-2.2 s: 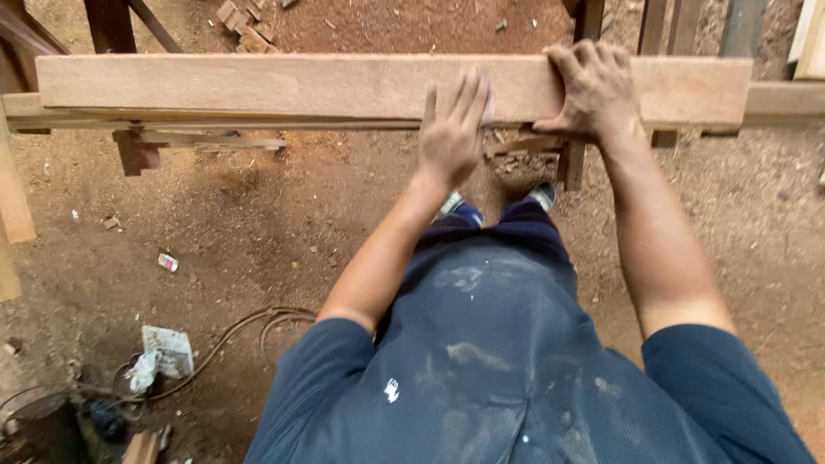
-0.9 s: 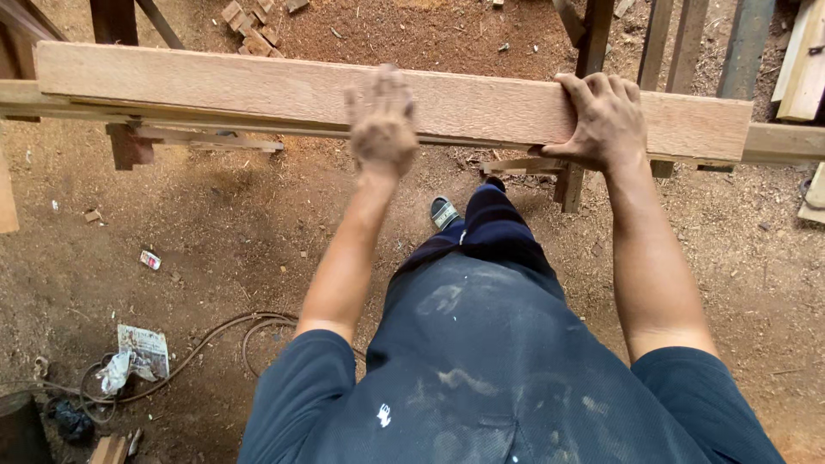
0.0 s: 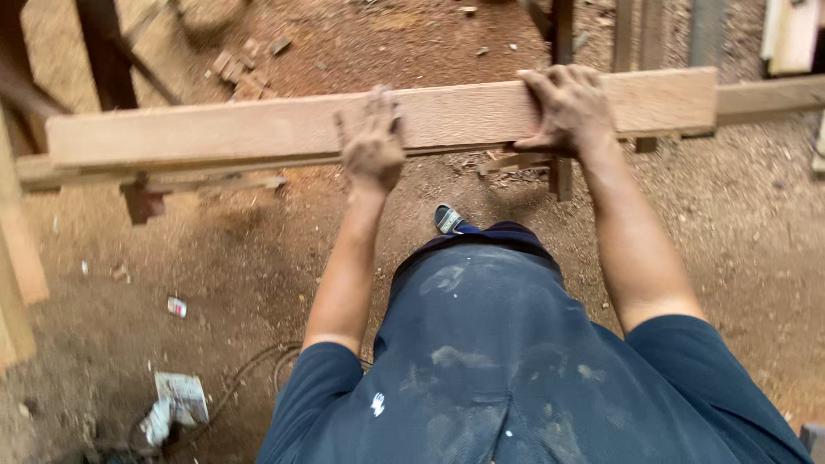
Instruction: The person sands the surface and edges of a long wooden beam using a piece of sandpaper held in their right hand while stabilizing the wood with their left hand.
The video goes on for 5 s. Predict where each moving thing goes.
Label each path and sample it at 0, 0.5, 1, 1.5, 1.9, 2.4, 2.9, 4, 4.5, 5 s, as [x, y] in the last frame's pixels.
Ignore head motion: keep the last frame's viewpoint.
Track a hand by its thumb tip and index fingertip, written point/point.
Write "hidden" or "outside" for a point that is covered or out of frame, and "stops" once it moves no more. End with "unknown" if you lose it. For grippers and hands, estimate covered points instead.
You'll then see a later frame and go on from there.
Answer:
long pale wooden plank: [384, 122] [384, 122] [384, 122] [418, 108] [410, 76] [339, 96] [348, 96] [359, 38] stops
folded piece of sandpaper: [383, 107] [428, 133] [493, 113] [452, 87] [371, 82] [300, 128] [348, 94] [366, 77] [399, 59] [417, 63]
left hand: [398, 116]/[389, 89] [445, 144]/[440, 117] [489, 126]/[506, 101] [458, 148]/[473, 76] [396, 130]/[395, 64] [320, 156]/[298, 100] [366, 131]/[364, 71] [393, 88]/[361, 39] [414, 70]/[405, 43] [431, 76]/[421, 50]
right hand: [513, 150]/[526, 70] [506, 150]/[517, 72] [530, 148]/[560, 83] [534, 150]/[568, 75] [457, 57]/outside [368, 44]/[343, 17] [430, 127]/[451, 46] [450, 47]/[460, 55] [456, 38]/[467, 52] [447, 40]/[464, 50]

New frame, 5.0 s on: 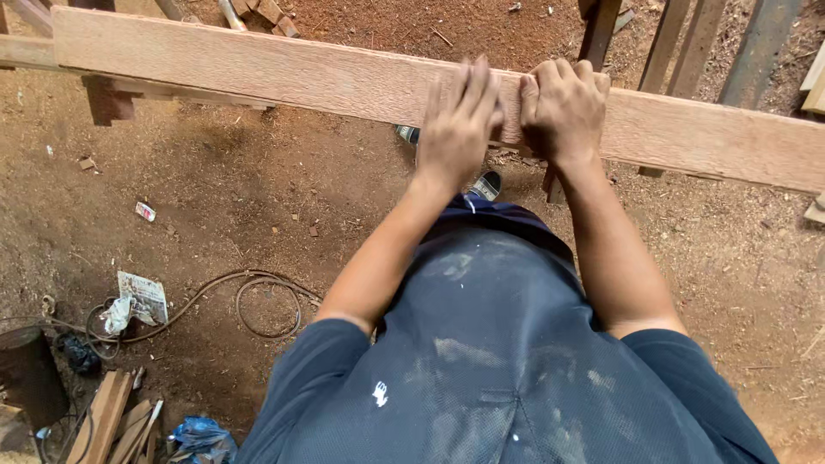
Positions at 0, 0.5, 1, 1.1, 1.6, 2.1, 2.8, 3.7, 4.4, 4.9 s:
folded piece of sandpaper: [485, 95] [461, 117] [454, 131] [446, 132] [445, 112] [427, 95] [456, 91] [467, 103] [497, 71] [497, 34]
left hand: [497, 116]/[492, 80] [474, 128]/[469, 96] [468, 137]/[469, 109] [458, 142]/[462, 115] [452, 126]/[460, 97] [448, 105]/[449, 81] [467, 104]/[458, 72] [424, 45]/[404, 19] [432, 65]/[406, 27] [429, 92]/[410, 15]
right hand: [525, 75]/[539, 86] [522, 83]/[542, 86] [509, 94]/[545, 88] [509, 99]/[547, 90] [501, 90]/[539, 82] [516, 86]/[549, 79] [538, 75]/[545, 78] [426, 131]/[446, 82] [480, 79]/[502, 54] [459, 41]/[506, 10]

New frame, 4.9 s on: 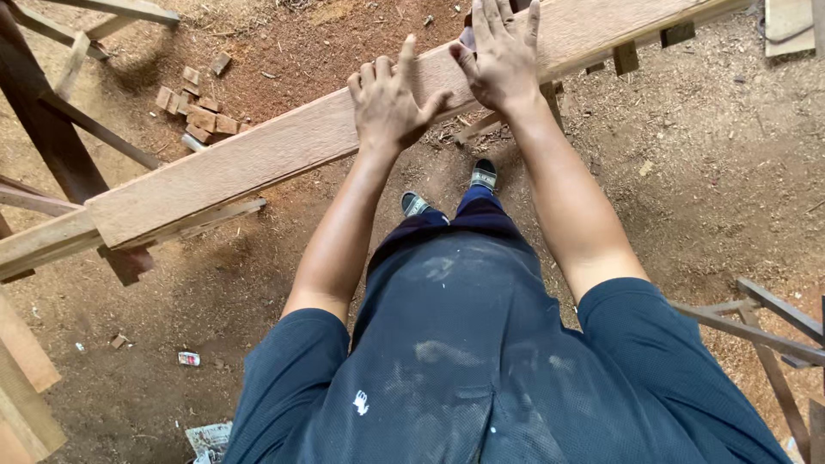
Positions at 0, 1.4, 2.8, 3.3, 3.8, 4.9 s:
folded piece of sandpaper: [482, 23] [508, 19] outside [479, 36] [465, 18] [479, 102]
left hand: [447, 98]/[404, 46] [441, 133]/[424, 49] [448, 101]/[428, 39] [457, 118]/[439, 41] [441, 123]/[422, 34] [442, 119]/[412, 35]
right hand: [455, 43]/[479, 2] [489, 42]/[502, 4] [465, 5]/outside [470, 52]/[475, 9] [447, 38]/outside [471, 110]/[467, 73]

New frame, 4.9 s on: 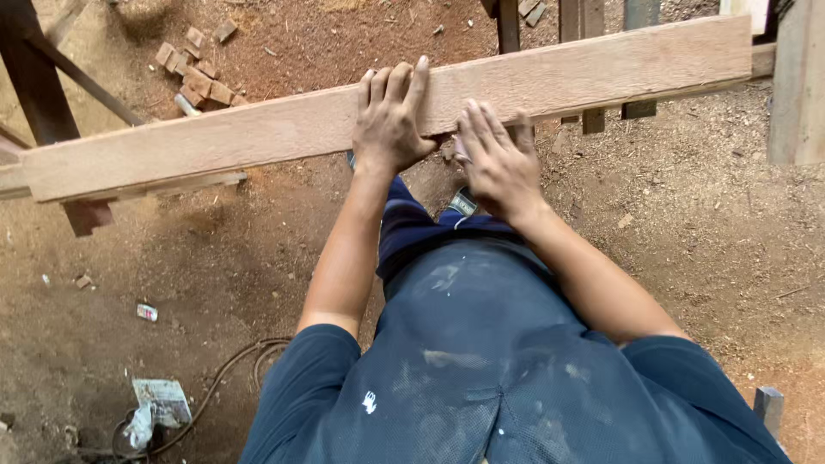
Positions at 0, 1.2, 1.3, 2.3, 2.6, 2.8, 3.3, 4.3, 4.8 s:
folded piece of sandpaper: [469, 139] [492, 55] [484, 68] [469, 116] [486, 96] [533, 84] [570, 52] [488, 56] [485, 53]
right hand: [460, 145]/[464, 108] [476, 55]/[480, 48] [471, 72]/[480, 57] [460, 133]/[464, 105] [486, 86]/[490, 74] [540, 64]/[532, 70] [616, 28]/[583, 18] [494, 63]/[482, 36] [470, 80]/[469, 55]

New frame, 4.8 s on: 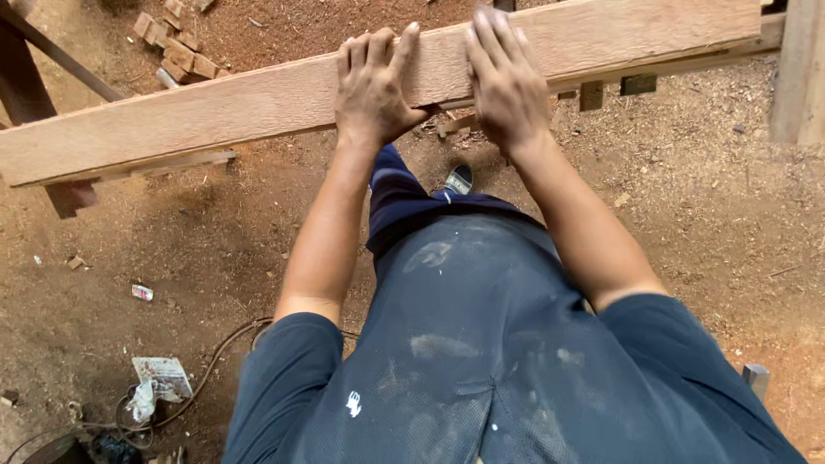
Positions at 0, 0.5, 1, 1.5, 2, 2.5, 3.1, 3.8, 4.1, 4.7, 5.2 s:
folded piece of sandpaper: [487, 28] [485, 83] [480, 94] [505, 83] [522, 80] [516, 36] [519, 1] [529, 73] [514, 21] [484, 89] [459, 95]
left hand: [437, 122]/[409, 27] [434, 130]/[408, 35] [435, 126]/[405, 32] [428, 125]/[403, 33] [429, 124]/[405, 32] [424, 123]/[406, 32] [432, 122]/[401, 31] [427, 119]/[398, 27] [421, 125]/[389, 31] stops
right hand: [472, 58]/[470, 31] [467, 108]/[469, 76] [461, 119]/[462, 84] [486, 103]/[492, 66] [499, 113]/[503, 77] [493, 67]/[498, 31] [491, 23]/outside [501, 106]/[507, 67] [492, 51]/[498, 12] [466, 114]/[469, 79] [428, 160]/[447, 95]

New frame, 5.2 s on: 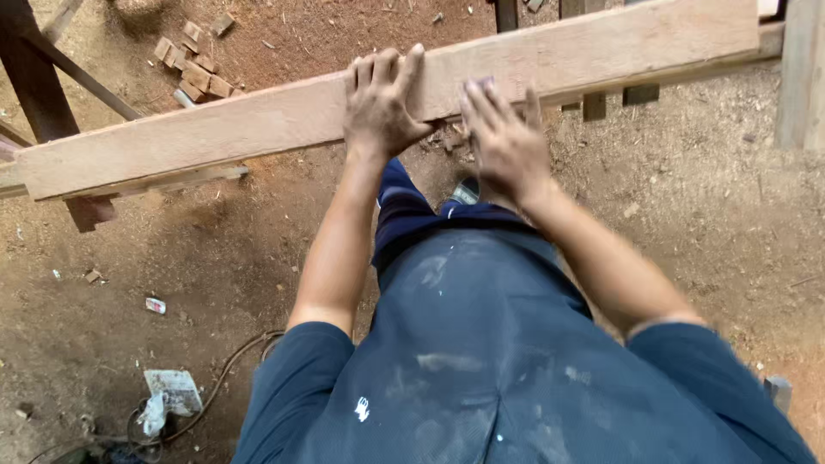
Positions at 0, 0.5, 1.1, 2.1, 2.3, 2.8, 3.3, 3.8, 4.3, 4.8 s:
folded piece of sandpaper: [480, 95] [490, 132] [531, 0] [543, 7] [529, 28] [592, 50] [601, 64] [589, 58] [565, 63] [629, 67]
left hand: [443, 122]/[412, 38] [441, 130]/[417, 43] [485, 136]/[478, 74] [490, 143]/[473, 83] [470, 134]/[458, 105] [425, 118]/[386, 27] [410, 113]/[386, 26] [411, 135]/[387, 52] [409, 141]/[384, 59] [419, 143]/[391, 55]
right hand: [449, 158]/[467, 96] [494, 139]/[476, 127] [526, 13]/outside [545, 6]/outside [530, 39]/[523, 13] [601, 45]/[576, 32] [581, 56]/[570, 34] [591, 55]/[578, 50] [542, 72]/[545, 41] [622, 80]/[631, 53]

